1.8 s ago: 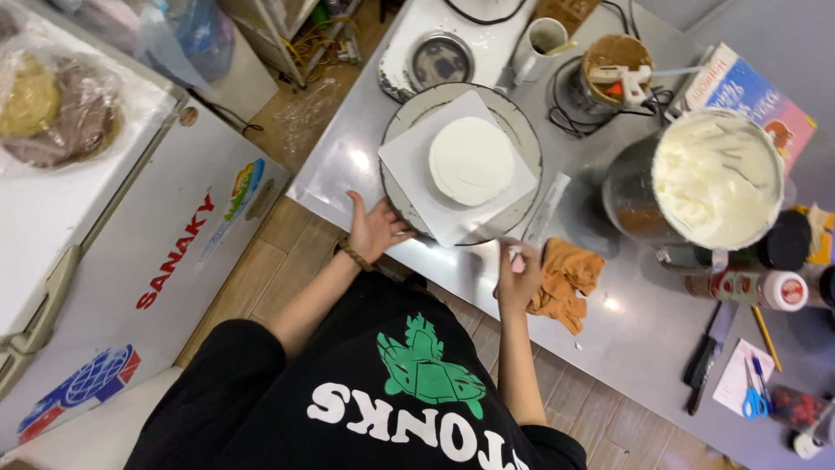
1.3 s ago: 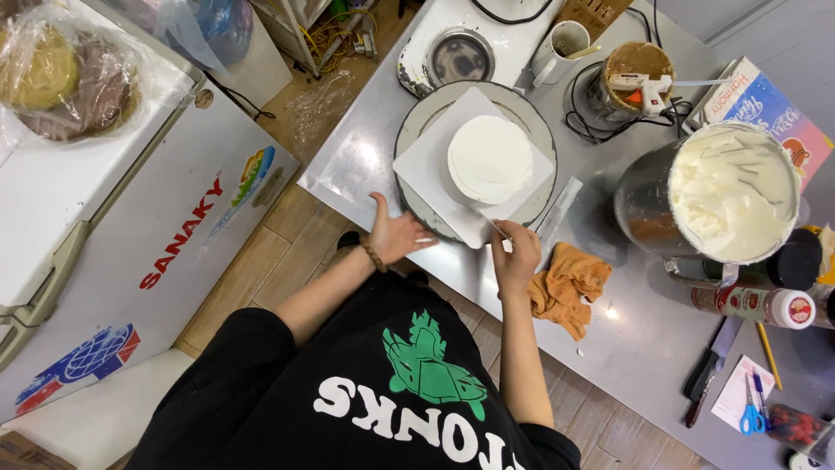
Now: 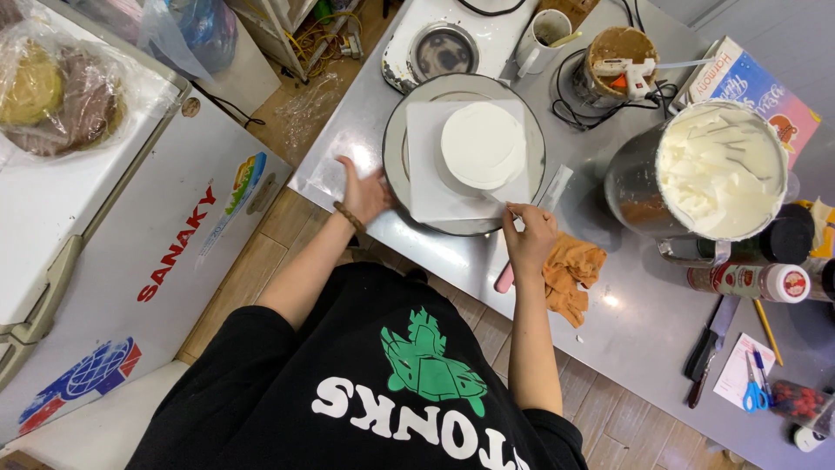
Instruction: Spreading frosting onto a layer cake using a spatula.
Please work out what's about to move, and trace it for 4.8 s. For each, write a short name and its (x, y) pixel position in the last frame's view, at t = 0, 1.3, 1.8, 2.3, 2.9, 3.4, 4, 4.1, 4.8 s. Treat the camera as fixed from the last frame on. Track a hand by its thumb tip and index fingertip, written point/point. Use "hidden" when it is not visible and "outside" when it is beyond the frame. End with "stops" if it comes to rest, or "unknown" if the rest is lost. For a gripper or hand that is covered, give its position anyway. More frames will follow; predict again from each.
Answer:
round metal cake turntable: (463, 154) (456, 151) (473, 162) (464, 162) (472, 171) (464, 172) (471, 172) (469, 172) (470, 186)
white frosted cake on square board: (480, 148) (474, 144) (475, 149) (481, 152) (474, 156) (479, 154) (486, 154) (486, 154) (487, 165)
clear plastic frosting scraper: (497, 202) (507, 196) (516, 198) (522, 196) (525, 197) (671, 215) (648, 231) (602, 243) (512, 140)
left hand: (336, 158)/(395, 165) (332, 155)/(393, 159) (342, 150)/(403, 160) (331, 152)/(392, 152) (351, 164)/(406, 175) (403, 183)/(404, 180) (411, 186)/(415, 186) (409, 188)/(412, 187) (421, 222)/(428, 222)
right hand: (508, 211)/(509, 208) (513, 202)/(521, 198) (516, 203)/(524, 203) (523, 199)/(532, 200) (521, 200)/(529, 199) (649, 227)/(657, 233) (643, 249)/(645, 255) (587, 251)/(588, 253) (546, 163)/(538, 140)

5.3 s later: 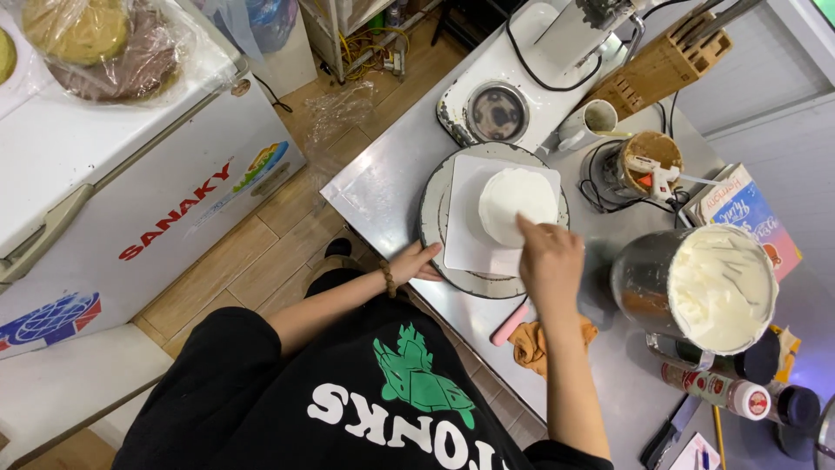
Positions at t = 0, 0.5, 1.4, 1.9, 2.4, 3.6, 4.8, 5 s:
round metal cake turntable: (494, 221) (501, 220) (492, 215) (500, 213) (504, 219) (492, 202) (473, 199) (469, 199)
white frosted cake on square board: (515, 209) (525, 215) (513, 214) (511, 214) (511, 218) (504, 186) (483, 184) (490, 189)
clear plastic frosting scraper: (536, 222) (554, 222) (527, 181) (525, 180) (524, 181) (513, 218) (516, 203) (523, 203)
left hand: (438, 244)/(443, 239) (420, 198)/(424, 202) (391, 196)/(423, 213) (397, 197)/(427, 216) (401, 196)/(429, 217) (403, 201)/(438, 223) (332, 170)/(397, 172) (357, 179)/(404, 193)
right hand: (534, 234)/(523, 213) (552, 237)/(536, 222) (531, 202)/(510, 186) (530, 205)/(509, 188) (530, 204)/(506, 190) (537, 221)/(539, 216) (530, 201)/(534, 195) (541, 206)/(545, 196)

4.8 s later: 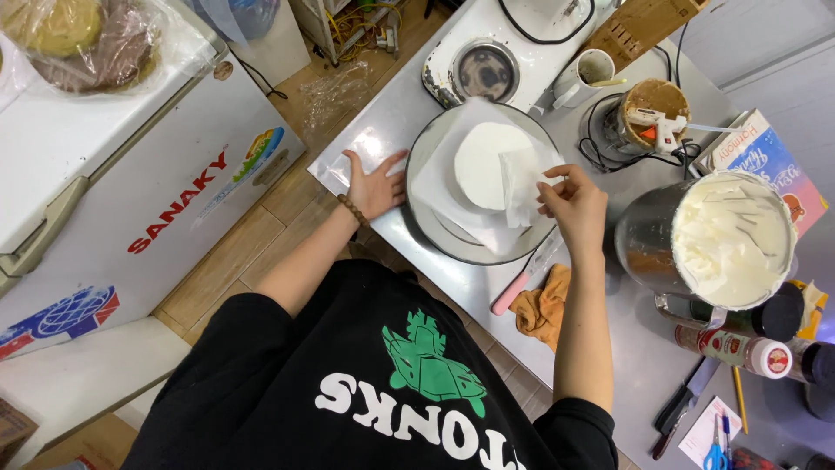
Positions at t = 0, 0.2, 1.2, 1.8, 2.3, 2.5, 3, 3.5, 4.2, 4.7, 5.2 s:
round metal cake turntable: (484, 183) (480, 183) (499, 171) (503, 158) (511, 179) (503, 183) (477, 173) (478, 179) (472, 174) (471, 191) (477, 206)
white frosted cake on square board: (494, 167) (502, 172) (512, 157) (506, 159) (520, 162) (504, 167) (476, 166) (476, 170) (468, 167) (478, 183) (487, 198)
clear plastic frosting scraper: (526, 187) (534, 188) (556, 204) (535, 215) (544, 221) (558, 239) (729, 325) (753, 373) (649, 350) (511, 158) (513, 188)
left hand: (340, 149)/(407, 152) (365, 158)/(414, 175) (373, 142)/(430, 160) (399, 143)/(450, 167) (413, 162)/(461, 193) (378, 147)/(445, 167) (389, 172)/(435, 193) (390, 172)/(434, 195) (373, 171)/(421, 185) (365, 195)/(416, 211) (349, 190)/(409, 204)
right hand: (540, 185)/(546, 179) (553, 190)/(558, 180) (538, 227)/(542, 218) (518, 234)/(521, 229) (525, 239)/(531, 231) (563, 267)/(571, 261) (705, 332)/(722, 328) (738, 384)/(751, 387) (667, 358)/(651, 361) (507, 186)/(492, 162) (515, 203)/(498, 182)

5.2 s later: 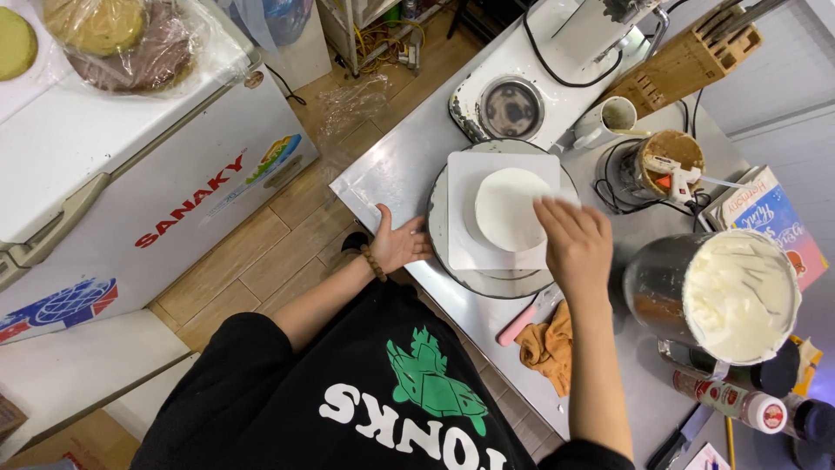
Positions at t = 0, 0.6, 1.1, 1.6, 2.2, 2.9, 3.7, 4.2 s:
round metal cake turntable: (504, 219) (506, 220) (498, 211) (495, 205) (493, 180) (486, 183) (481, 185) (489, 186)
white frosted cake on square board: (513, 210) (522, 208) (518, 202) (517, 199) (517, 176) (515, 183) stops
clear plastic frosting scraper: (551, 206) (554, 183) (554, 196) (567, 226) (790, 360) (750, 339) (736, 356) (771, 400)
left hand: (377, 203)/(434, 216) (381, 204)/(435, 223) (372, 188)/(426, 203) (378, 184)/(429, 199) (375, 166)/(436, 184) (377, 175)/(435, 197) (396, 178)/(436, 189) (406, 176)/(431, 193)
right hand: (552, 221)/(536, 200) (555, 204)/(532, 183) (555, 215)/(530, 193) (612, 245)/(596, 226) (774, 362)/(793, 356) (758, 360)/(767, 343) (725, 364)/(736, 358) (761, 405)/(778, 412)

